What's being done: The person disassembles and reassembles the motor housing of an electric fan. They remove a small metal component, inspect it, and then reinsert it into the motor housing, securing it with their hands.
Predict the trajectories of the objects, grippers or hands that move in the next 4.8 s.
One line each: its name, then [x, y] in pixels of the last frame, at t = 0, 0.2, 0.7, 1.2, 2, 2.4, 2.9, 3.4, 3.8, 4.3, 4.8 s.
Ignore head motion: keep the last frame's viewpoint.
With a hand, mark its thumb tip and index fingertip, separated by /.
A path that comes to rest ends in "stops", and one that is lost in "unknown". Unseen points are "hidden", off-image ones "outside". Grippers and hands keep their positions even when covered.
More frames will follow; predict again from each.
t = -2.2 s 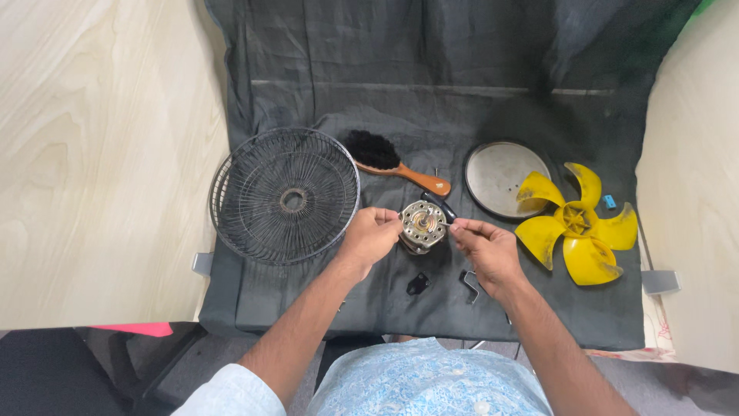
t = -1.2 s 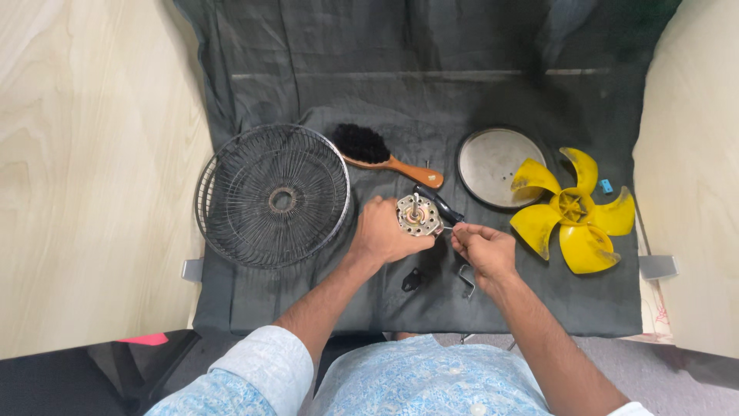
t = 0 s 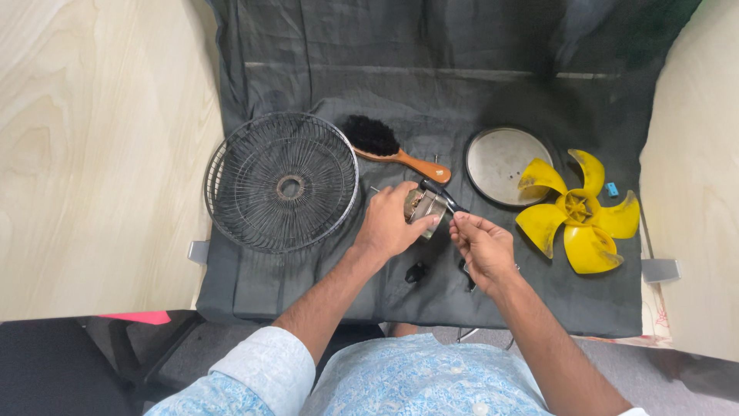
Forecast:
long thin metal bolt: [449, 209] [449, 212] [446, 211] [434, 205] [430, 197] [430, 198] [432, 198] [435, 198] hidden hidden hidden
left hand: [435, 220]/[414, 184] [437, 226]/[418, 192] [438, 237]/[419, 198] [436, 238]/[415, 202] [391, 198]/[395, 186] [394, 190]/[393, 193] [401, 190]/[401, 184] [411, 191]/[414, 180] [421, 191]/[426, 185] [416, 198]/[423, 190] [422, 197]/[425, 191]
right hand: [459, 218]/[455, 217] [459, 221]/[456, 219] [454, 217]/[455, 217] [441, 215]/[444, 206] [422, 217]/[442, 195] [422, 218]/[442, 194] [425, 218]/[443, 195] [428, 220]/[446, 195] [426, 221]/[444, 197] [426, 223]/[443, 201] [427, 224]/[443, 203]

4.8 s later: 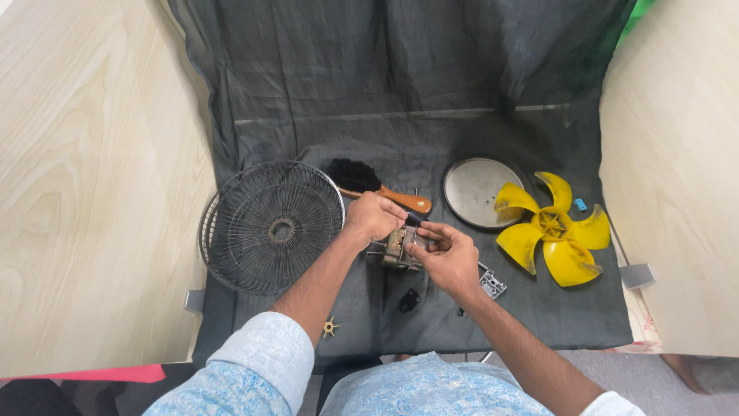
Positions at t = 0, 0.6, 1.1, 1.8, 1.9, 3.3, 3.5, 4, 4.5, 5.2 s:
left hand: [402, 223]/[404, 217] [399, 225]/[402, 220] [399, 225]/[397, 218] [401, 220]/[395, 219] [400, 219]/[394, 221] [392, 222]/[396, 212] [389, 224]/[395, 208] [383, 226]/[392, 215] [393, 223]/[394, 212] [388, 228]/[391, 228]

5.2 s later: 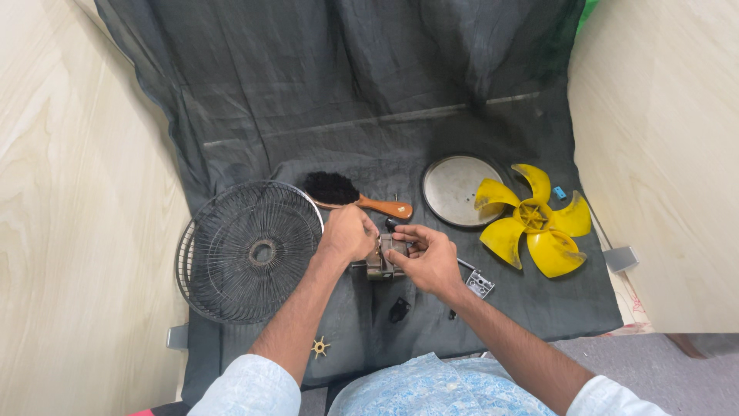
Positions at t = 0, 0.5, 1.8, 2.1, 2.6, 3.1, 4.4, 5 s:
left hand: [372, 235]/[375, 235] [375, 233]/[373, 235] [377, 229]/[372, 234] [380, 228]/[371, 235] [376, 229]/[373, 227] [394, 231]/[389, 226] [380, 207]/[380, 209] [395, 230]/[397, 222]

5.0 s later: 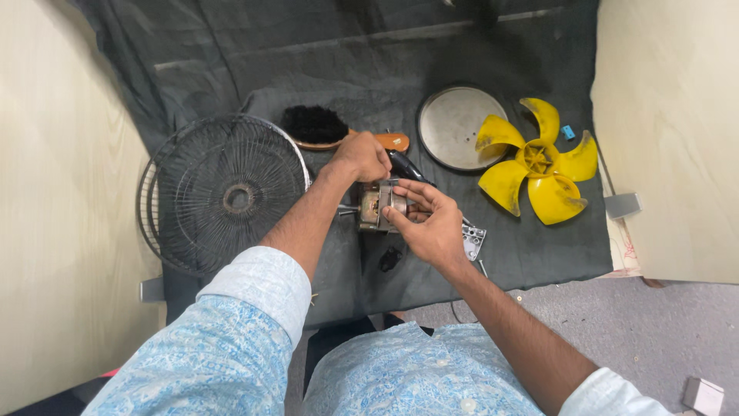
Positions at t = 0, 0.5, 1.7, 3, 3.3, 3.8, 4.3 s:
left hand: [384, 177]/[387, 168] [386, 186]/[374, 171] [389, 179]/[393, 173] [384, 175]/[381, 173] [384, 209]/[370, 185] [357, 184]/[362, 176] [361, 172]/[359, 171]
right hand: [387, 210]/[399, 182] [387, 213]/[397, 184] [386, 213]/[398, 185] [389, 210]/[400, 184] [393, 221]/[406, 189] [401, 225]/[412, 197] [392, 213]/[402, 186]

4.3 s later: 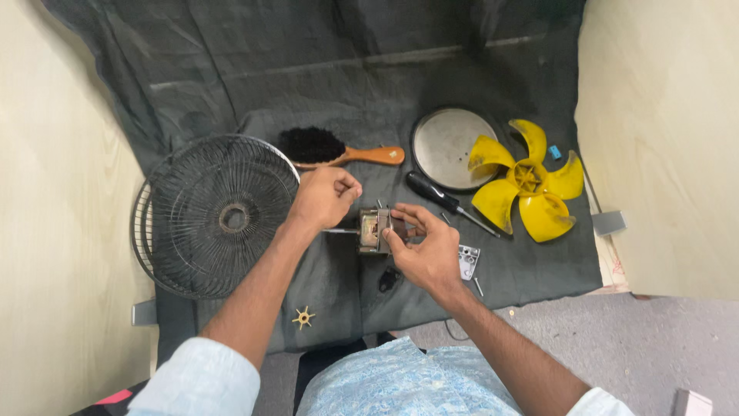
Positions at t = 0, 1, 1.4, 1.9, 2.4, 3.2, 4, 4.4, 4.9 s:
left hand: [358, 191]/[356, 190] [370, 205]/[365, 208] [368, 207]/[365, 207] [362, 208]/[364, 207] [363, 211]/[364, 208] [364, 211]/[364, 211] [364, 209]/[362, 211] stops

